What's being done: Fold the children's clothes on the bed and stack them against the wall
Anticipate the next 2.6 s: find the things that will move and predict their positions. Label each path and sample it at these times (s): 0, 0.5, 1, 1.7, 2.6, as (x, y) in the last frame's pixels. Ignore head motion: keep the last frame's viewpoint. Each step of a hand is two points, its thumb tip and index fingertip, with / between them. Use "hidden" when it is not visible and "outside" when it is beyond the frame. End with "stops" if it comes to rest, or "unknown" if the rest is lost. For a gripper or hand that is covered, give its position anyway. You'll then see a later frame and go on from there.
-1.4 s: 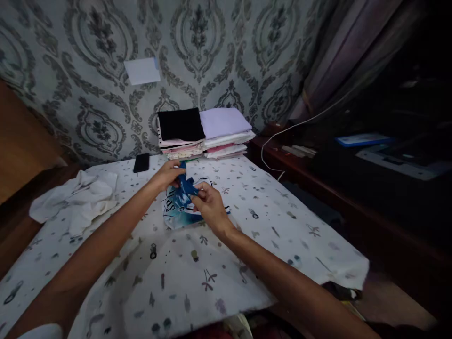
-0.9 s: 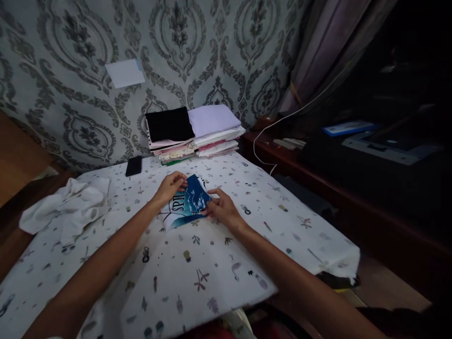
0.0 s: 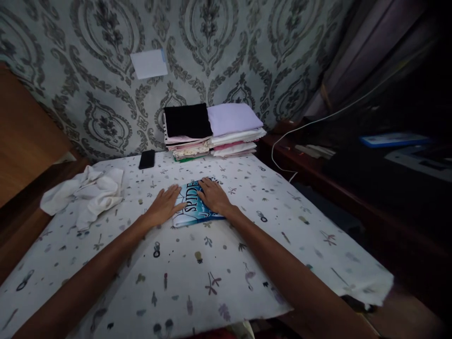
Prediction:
blue and white printed children's shirt: (195, 203) (196, 202) (198, 199) (217, 194) (221, 198)
left hand: (186, 203)/(182, 189) (170, 190)/(167, 188) (184, 200)/(180, 198) (230, 200)/(234, 199) (222, 195)/(210, 200)

